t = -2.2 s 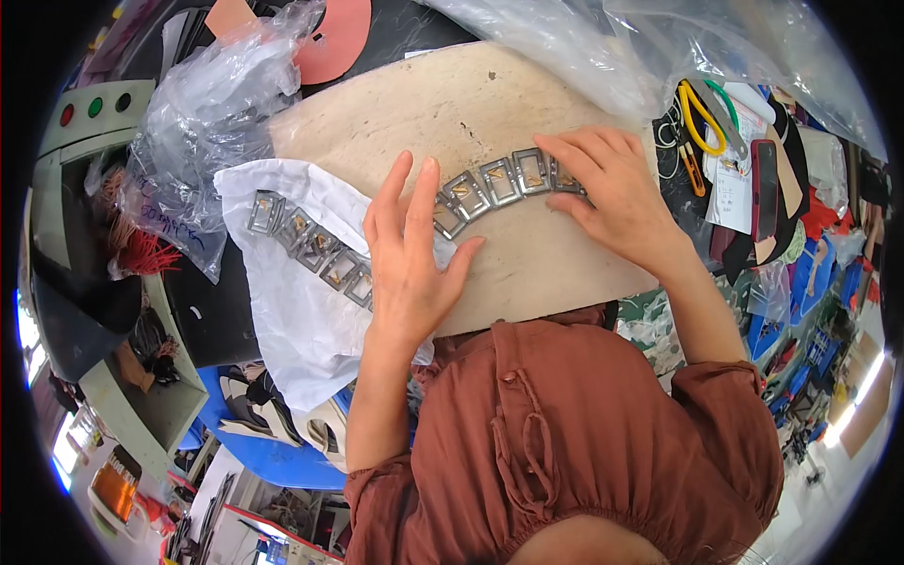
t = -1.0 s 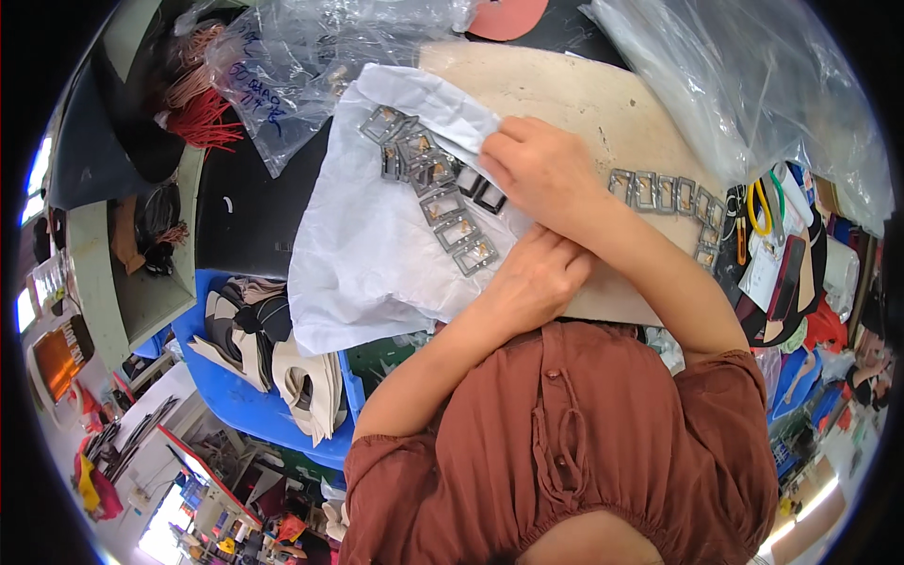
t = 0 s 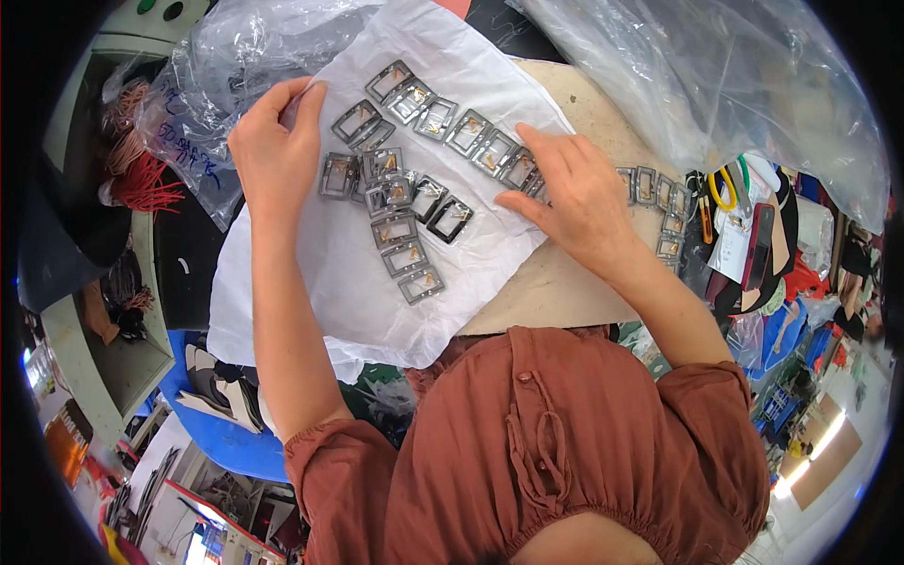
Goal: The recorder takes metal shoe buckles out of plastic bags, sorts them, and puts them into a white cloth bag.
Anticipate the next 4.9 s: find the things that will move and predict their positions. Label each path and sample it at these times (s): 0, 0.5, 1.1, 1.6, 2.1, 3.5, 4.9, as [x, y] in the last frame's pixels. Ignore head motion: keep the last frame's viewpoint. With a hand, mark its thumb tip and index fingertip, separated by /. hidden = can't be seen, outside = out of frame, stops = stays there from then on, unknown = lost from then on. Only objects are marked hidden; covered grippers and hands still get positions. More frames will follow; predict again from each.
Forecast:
strip of silver buckles: [391, 212] [391, 212] [391, 212] [392, 205] [396, 169] [402, 111] [428, 101]
strip of silver buckles: [469, 133] [520, 136] [486, 125] [547, 156] stops
strip of black buckles: [412, 194] [412, 194] [412, 194] [412, 194] [412, 194] [412, 194] [389, 177]
left hand: [318, 87]/[304, 82] [324, 76]/[313, 77] [323, 79]/[314, 73] [390, 188]/[367, 174] [388, 196]/[375, 180] [362, 110]/[377, 83] [356, 185]/[360, 158]
right hand: [519, 186]/[523, 140] [552, 179]/[561, 134] [476, 142]/[473, 109] [389, 114]/[386, 95] [454, 83]/[456, 76] [481, 95]/[468, 81] [429, 191]/[417, 169]

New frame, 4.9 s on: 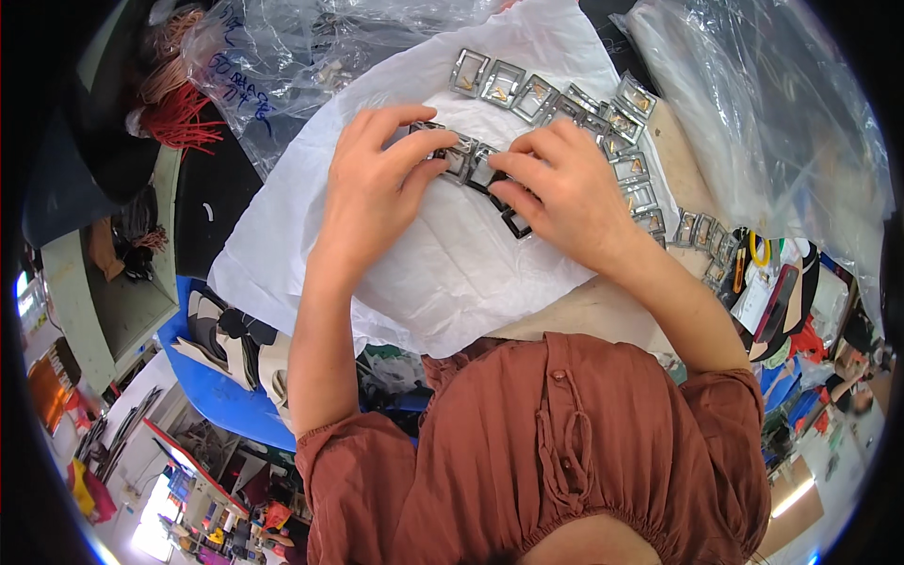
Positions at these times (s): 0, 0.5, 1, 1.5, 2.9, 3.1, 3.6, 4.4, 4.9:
strip of silver buckles: [713, 237] [713, 237] [713, 237] [713, 237] [742, 255] [722, 241] [708, 243] [790, 295] [560, 183]
strip of black buckles: [473, 165] [470, 160] [471, 164] [488, 165] [491, 159] stops
left hand: [427, 164]/[441, 137] [392, 136]/[396, 119] [439, 140]/[442, 111] [490, 175]/[486, 136] [619, 136]/[634, 113] [584, 166]/[604, 151] [659, 151]/[667, 134] [600, 300]/[617, 290] [566, 348]/[574, 337]
right hand: [504, 187]/[499, 163] [520, 201]/[506, 171] [573, 232]/[573, 212] [550, 231]/[538, 208] [678, 184]/[684, 174] [719, 247]/[736, 238] [710, 258]/[724, 243] [787, 281]/[782, 251] [574, 135]/[551, 128]

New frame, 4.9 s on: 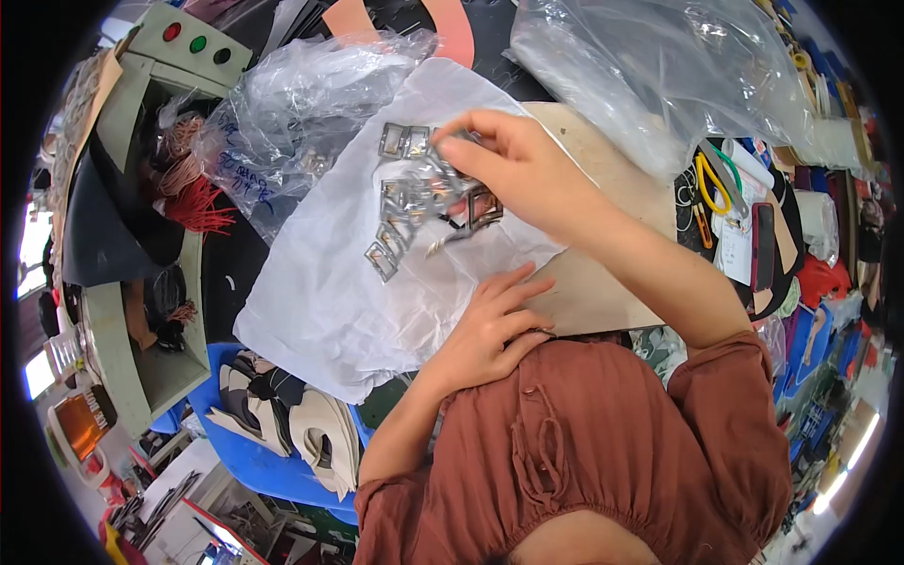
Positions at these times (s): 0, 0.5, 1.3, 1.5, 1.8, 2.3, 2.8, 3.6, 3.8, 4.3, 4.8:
white tissue wrapping sheet: [388, 247] [410, 235] [471, 225] [498, 231] [500, 241] [470, 242] stops
strip of silver buckles: [459, 191] [514, 201] hidden hidden hidden hidden hidden hidden hidden hidden hidden
large clear plastic bag: [657, 78] [657, 78] [657, 78] [657, 78] [651, 53] [669, 17] [673, 26] stops
clear plastic bag with blue writing: [275, 155] [275, 155] [275, 155] [275, 155] [275, 155] [262, 153] [255, 147] [283, 124] stops
small clear plastic bag: [332, 92] [332, 92] [332, 92] [332, 92] [332, 92] [325, 85] [324, 95] [445, 83] [460, 88] [404, 93] [447, 123]
folded white tissue packet: hidden hidden hidden hidden hidden [316, 81] [328, 97] [451, 86] [467, 91] [410, 98] [445, 129]
left hand: [539, 338]/[543, 325] [499, 329]/[505, 316] [601, 272]/[598, 221] [557, 153]/[552, 118] [554, 147]/[551, 124] [363, 87]/[347, 76] [310, 97]/[312, 103] [362, 181]/[341, 157] [314, 167]/[285, 147] [328, 142]/[321, 126] [354, 171]/[355, 160]
right hand: [450, 154]/[446, 157] [556, 166]/[563, 167] [621, 233]/[614, 219] [645, 182]/[636, 173] [662, 123]/[668, 109] [745, 75]/[758, 70] [488, 56]/[490, 47] [477, 3]/[457, 24] [506, 2]/[477, 23] [451, 70]/[433, 76] [498, 161]/[505, 156]

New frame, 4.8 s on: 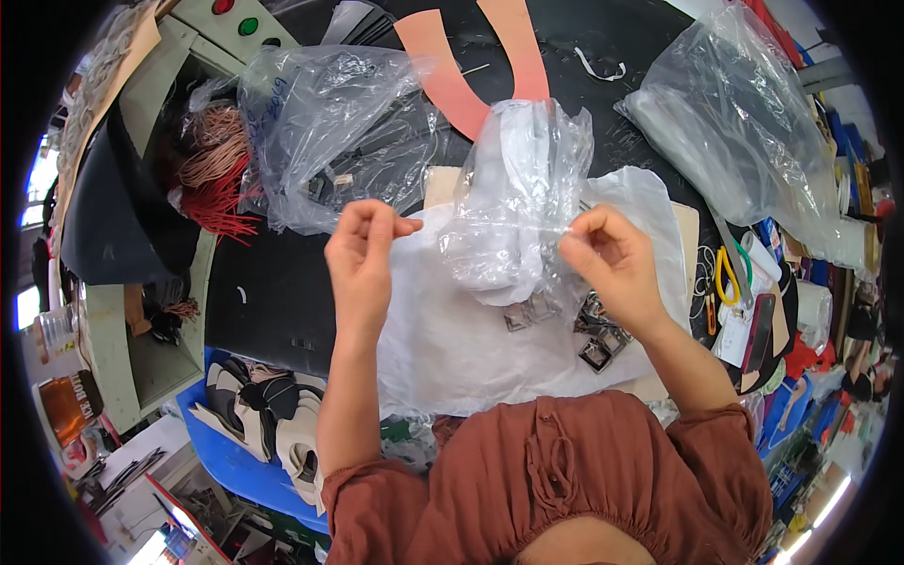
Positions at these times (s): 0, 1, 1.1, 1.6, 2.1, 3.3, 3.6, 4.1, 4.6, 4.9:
small clear plastic bag: [520, 205] [574, 167] [585, 194] [613, 185] [485, 130] [297, 175] stops
folded white tissue packet: [511, 205] [545, 156] [552, 178] [595, 175] [490, 199] [409, 227] [419, 234] [392, 262] [386, 259] [381, 275]
left hand: [405, 223]/[407, 209] [567, 221]/[570, 205] [617, 280]/[628, 255] [519, 167]/[536, 177] [347, 111]/[389, 85] [358, 262]/[364, 259] [370, 281]/[382, 280] [332, 302]/[343, 292] [317, 307]/[309, 294] [453, 365]/[428, 344]
right hand: [558, 252]/[564, 246] [575, 243]/[590, 192] [578, 244]/[595, 183] [641, 222]/[622, 174] [570, 280]/[526, 209] [559, 238]/[558, 207] [545, 236]/[555, 213] [476, 255]/[458, 221] [435, 209]/[429, 170] [434, 214]/[433, 182]

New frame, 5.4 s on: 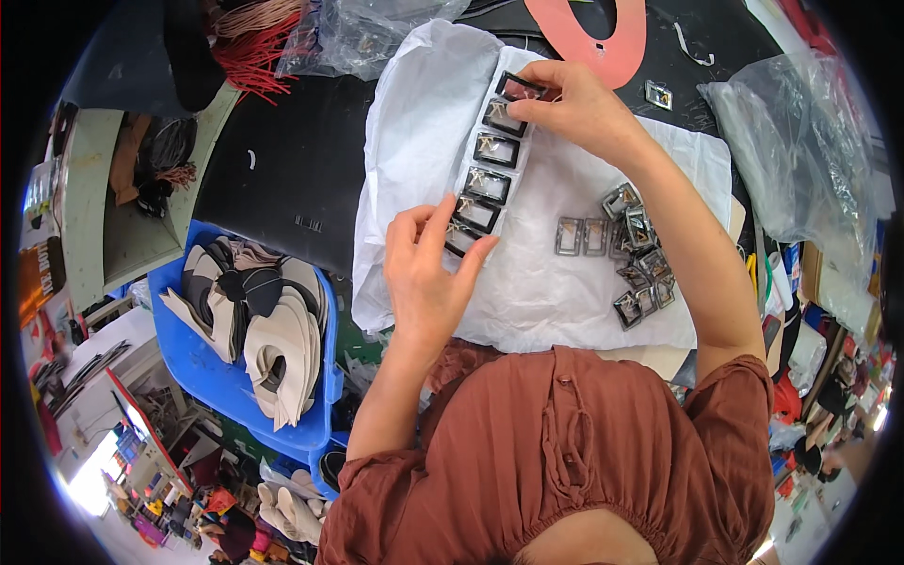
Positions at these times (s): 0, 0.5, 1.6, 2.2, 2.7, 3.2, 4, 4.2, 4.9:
folded white tissue packet: [441, 155] [441, 155] [441, 155] [441, 155] [441, 155] [441, 155] [453, 134] [462, 139] [419, 143]
strip of black buckles: [492, 167] [492, 167] [495, 166] [495, 169] [498, 168] [511, 169] [594, 231] stops
left hand: [488, 244]/[450, 200] [482, 237]/[452, 199] [484, 218]/[461, 188] [472, 202]/[463, 184] [480, 166]/[455, 171] [495, 176]/[485, 159] [440, 160]/[421, 133] [400, 138]/[384, 136] [393, 153]/[390, 144]
right hand: [513, 113]/[512, 96] [518, 114]/[520, 104] [518, 122]/[518, 115] [511, 135]/[510, 127] [514, 131]/[516, 129] [529, 167]/[519, 145] [531, 129]/[502, 117] [533, 138]/[511, 130] [498, 94]/[477, 86]

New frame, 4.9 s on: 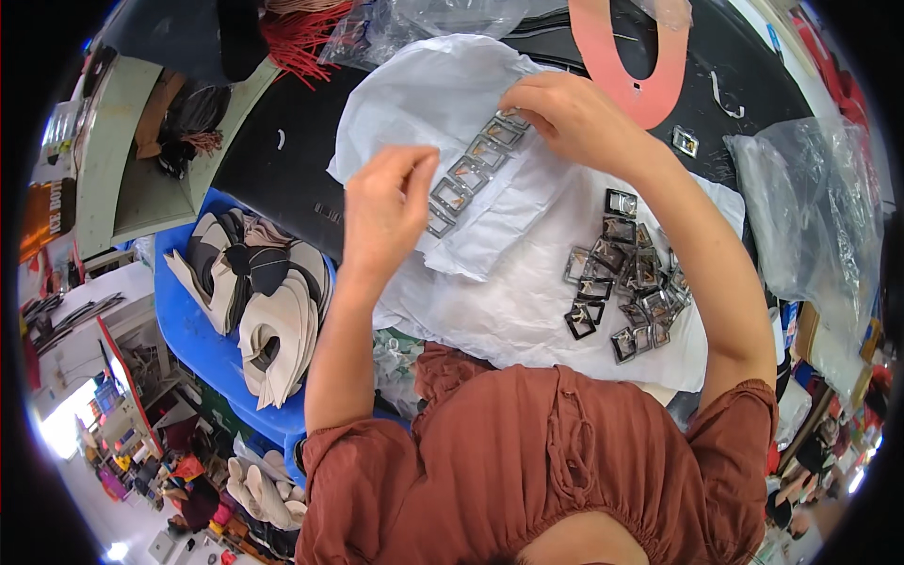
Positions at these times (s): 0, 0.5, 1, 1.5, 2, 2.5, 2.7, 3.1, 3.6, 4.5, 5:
folded white tissue packet: [452, 153] [458, 157] [458, 157] [462, 153] [484, 150] [497, 173] [467, 157] stops
strip of silver buckles: [477, 162] [479, 165] [486, 155] [480, 158] [482, 157] [482, 157] [482, 157] [483, 158] [487, 152] [486, 155] [495, 150]
left hand: [426, 159]/[424, 149] [451, 197]/[441, 176] [441, 185]/[454, 162] [425, 207]/[421, 187] [481, 236]/[497, 222] [447, 217]/[449, 188] [400, 185]/[388, 155] [434, 206]/[433, 183] [458, 193]/[460, 173] [485, 142]/[479, 117] [437, 196]/[432, 188]
right hand: [535, 118]/[516, 106] [531, 116]/[509, 97] [540, 104]/[510, 89] [552, 98]/[535, 85] [629, 233]/[623, 193] [610, 285]/[600, 230] [605, 304]/[591, 250] [596, 273]/[580, 223] [588, 250]/[573, 207] [524, 101]/[525, 89] [552, 117]/[553, 95]

